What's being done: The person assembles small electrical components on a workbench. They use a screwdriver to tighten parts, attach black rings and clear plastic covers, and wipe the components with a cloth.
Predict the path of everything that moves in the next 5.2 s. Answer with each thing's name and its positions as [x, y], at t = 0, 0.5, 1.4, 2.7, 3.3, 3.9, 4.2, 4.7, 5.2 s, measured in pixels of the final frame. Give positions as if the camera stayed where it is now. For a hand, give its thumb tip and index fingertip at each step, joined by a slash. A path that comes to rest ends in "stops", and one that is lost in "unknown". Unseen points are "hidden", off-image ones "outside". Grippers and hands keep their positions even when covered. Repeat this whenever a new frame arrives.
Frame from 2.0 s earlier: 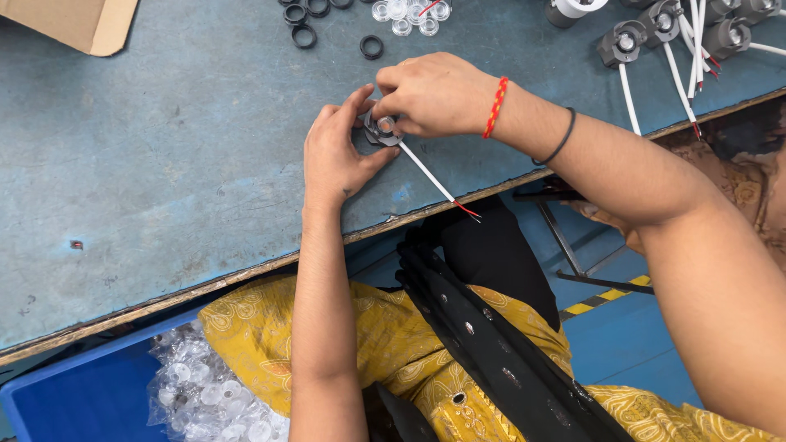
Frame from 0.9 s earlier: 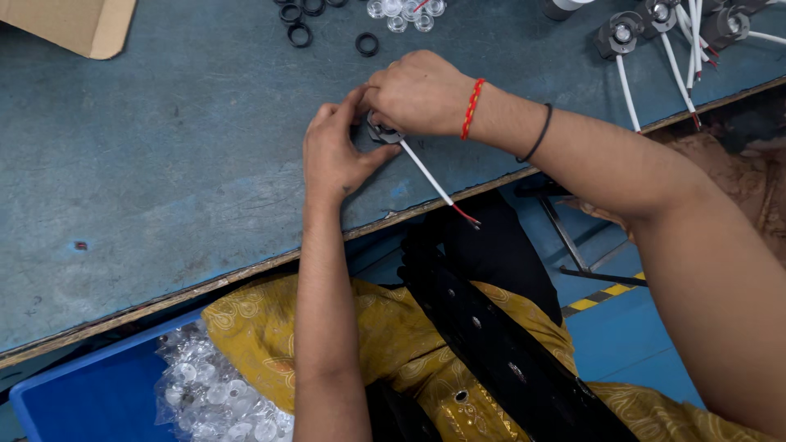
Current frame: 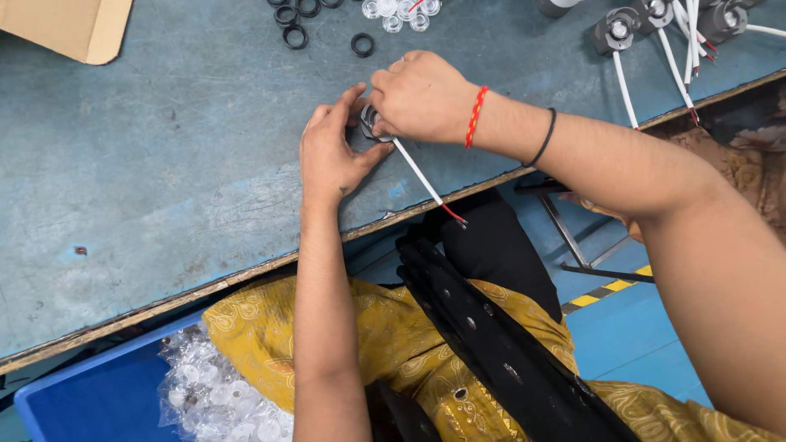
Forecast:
grey lamp housing with white cable: [375, 122] [373, 123] [375, 122] [295, 113] [285, 140] stops
green-handled screwdriver: hidden hidden [494, 117] [470, 103] [460, 110] [448, 122] stops
left hand: [390, 151]/[363, 85] [391, 151]/[364, 84] [389, 149]/[363, 98] [288, 126]/[268, 94] [239, 120]/[277, 97] stops
right hand: [382, 134]/[392, 106] [384, 133]/[382, 109] [423, 135]/[428, 85] [466, 127]/[455, 108] [458, 135]/[447, 116] [445, 147]/[439, 121] [441, 147]/[436, 122] stops

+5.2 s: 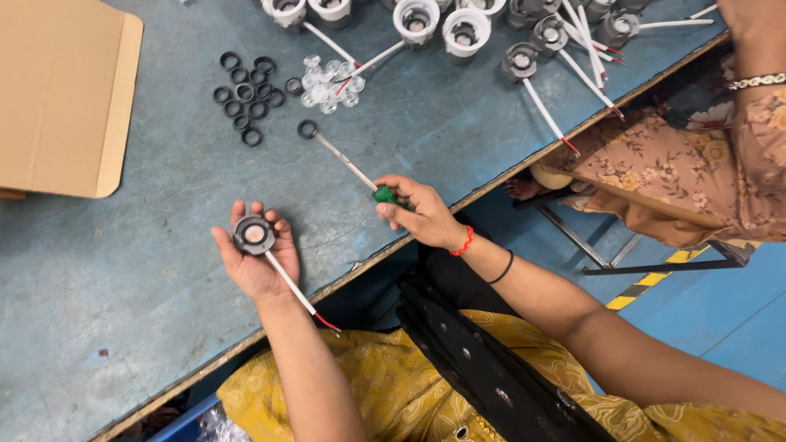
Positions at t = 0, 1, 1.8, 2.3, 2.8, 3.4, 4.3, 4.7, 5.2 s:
grey lamp housing with white cable: [253, 235] [252, 250] [256, 203] [231, 186] [266, 194] [225, 211] [222, 210] [224, 205] [235, 199]
green-handled screwdriver: [373, 187] [379, 197] [339, 235] [314, 213] [307, 223] [319, 221] [313, 224] stops
left hand: [211, 233]/[240, 208] [218, 246]/[248, 228] [215, 193]/[239, 180] [169, 169]/[216, 168] [214, 167]/[258, 171] [153, 208]/[201, 191] [149, 209]/[206, 194] [152, 205]/[211, 188] [172, 193]/[223, 181]
right hand: [380, 209]/[371, 187] [384, 221]/[373, 196] [356, 248]/[342, 228] [329, 228]/[310, 204] [318, 236]/[299, 211] [333, 235]/[311, 211] [329, 236]/[306, 214] [322, 237]/[299, 216] [320, 239]/[299, 218]

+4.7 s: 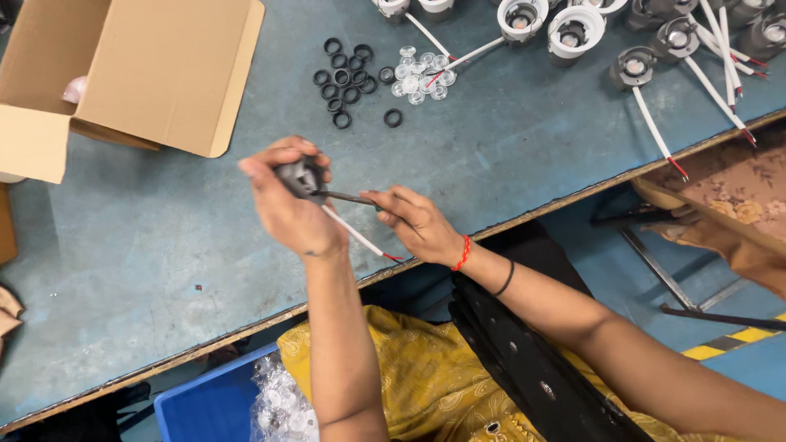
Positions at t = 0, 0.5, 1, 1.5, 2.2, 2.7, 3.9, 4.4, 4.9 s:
grey lamp housing with white cable: [300, 177] [311, 171] [321, 174] [277, 223] [288, 220] [283, 209] [284, 219] [324, 253] [353, 262]
green-handled screwdriver: [371, 203] [372, 205] [370, 206] [393, 198] [390, 220] [382, 223] [369, 231] [462, 139] [464, 138]
left hand: [243, 170]/[291, 160] [259, 161]/[302, 155] [262, 166]/[305, 162] [218, 227]/[257, 214] [248, 210]/[286, 201] [240, 201]/[281, 192] [238, 217]/[279, 201] [295, 229]/[325, 221] [332, 236]/[369, 223]
right hand: [382, 218]/[364, 195] [380, 219]/[364, 196] [382, 220]/[364, 198] [396, 210]/[382, 185] [394, 234]/[383, 215] [386, 234]/[370, 215] [376, 241]/[360, 226] [452, 161]/[452, 140] [386, 266]/[377, 241]

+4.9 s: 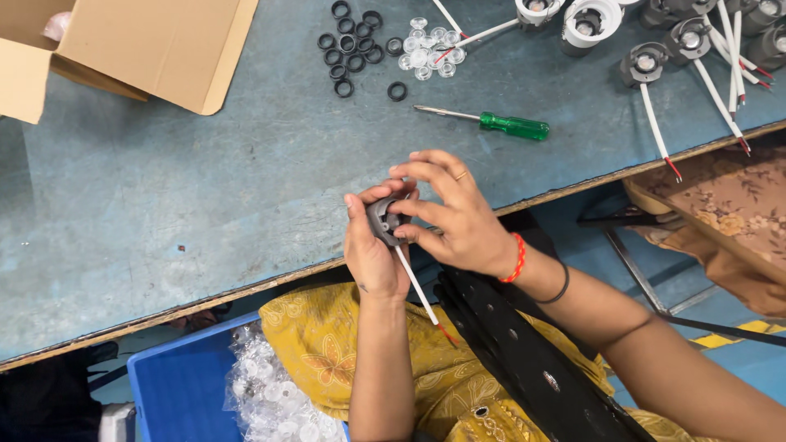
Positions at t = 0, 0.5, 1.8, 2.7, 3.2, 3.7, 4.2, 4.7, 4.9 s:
grey lamp housing with white cable: [388, 220] [393, 212] [457, 208] [486, 139] [486, 139] hidden hidden hidden hidden
left hand: [343, 200]/[383, 191] [350, 194]/[387, 184] [415, 220]/[437, 183] [460, 300]/[454, 275] [346, 282]/[348, 262] [20, 279]/outside [45, 260]/[27, 271] [58, 261]/[40, 247] [57, 253]/[40, 253]
right hand: [398, 236]/[393, 209] [400, 224]/[396, 204] [467, 231]/[467, 200] [433, 343]/[413, 355] [327, 280]/[303, 299] [325, 174]/[319, 172] [331, 166]/[326, 165] [325, 171]/[323, 171] [323, 173]/[322, 173]

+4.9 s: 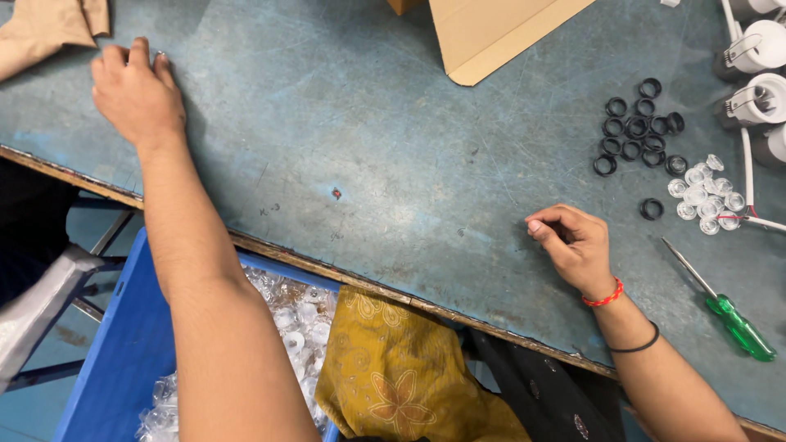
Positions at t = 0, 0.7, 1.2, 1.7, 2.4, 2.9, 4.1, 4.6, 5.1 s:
left hand: [160, 65]/[144, 51] [167, 57]/[165, 51] [159, 54]/[151, 38] [161, 53]/[156, 36] [159, 50]/[153, 30] stops

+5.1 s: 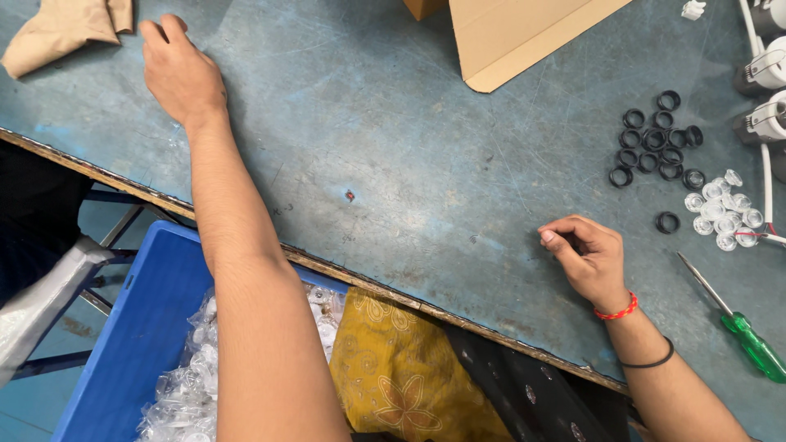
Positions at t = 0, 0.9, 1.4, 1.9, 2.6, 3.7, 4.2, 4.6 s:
black ring with clear lens: [693, 179] [693, 179] [693, 179] [702, 176] [715, 171] hidden hidden hidden
left hand: [180, 49]/[177, 29] [254, 96]/[241, 83] [426, 156]/[401, 124] [422, 159]/[397, 129] [434, 160]/[410, 129] stops
right hand: [547, 235]/[544, 231] [599, 217]/[608, 203] [588, 198]/[637, 155] [609, 137]/[660, 86] [704, 185]/[727, 165] [717, 185]/[736, 166] [751, 193]/[767, 171] [685, 205]/[716, 168]

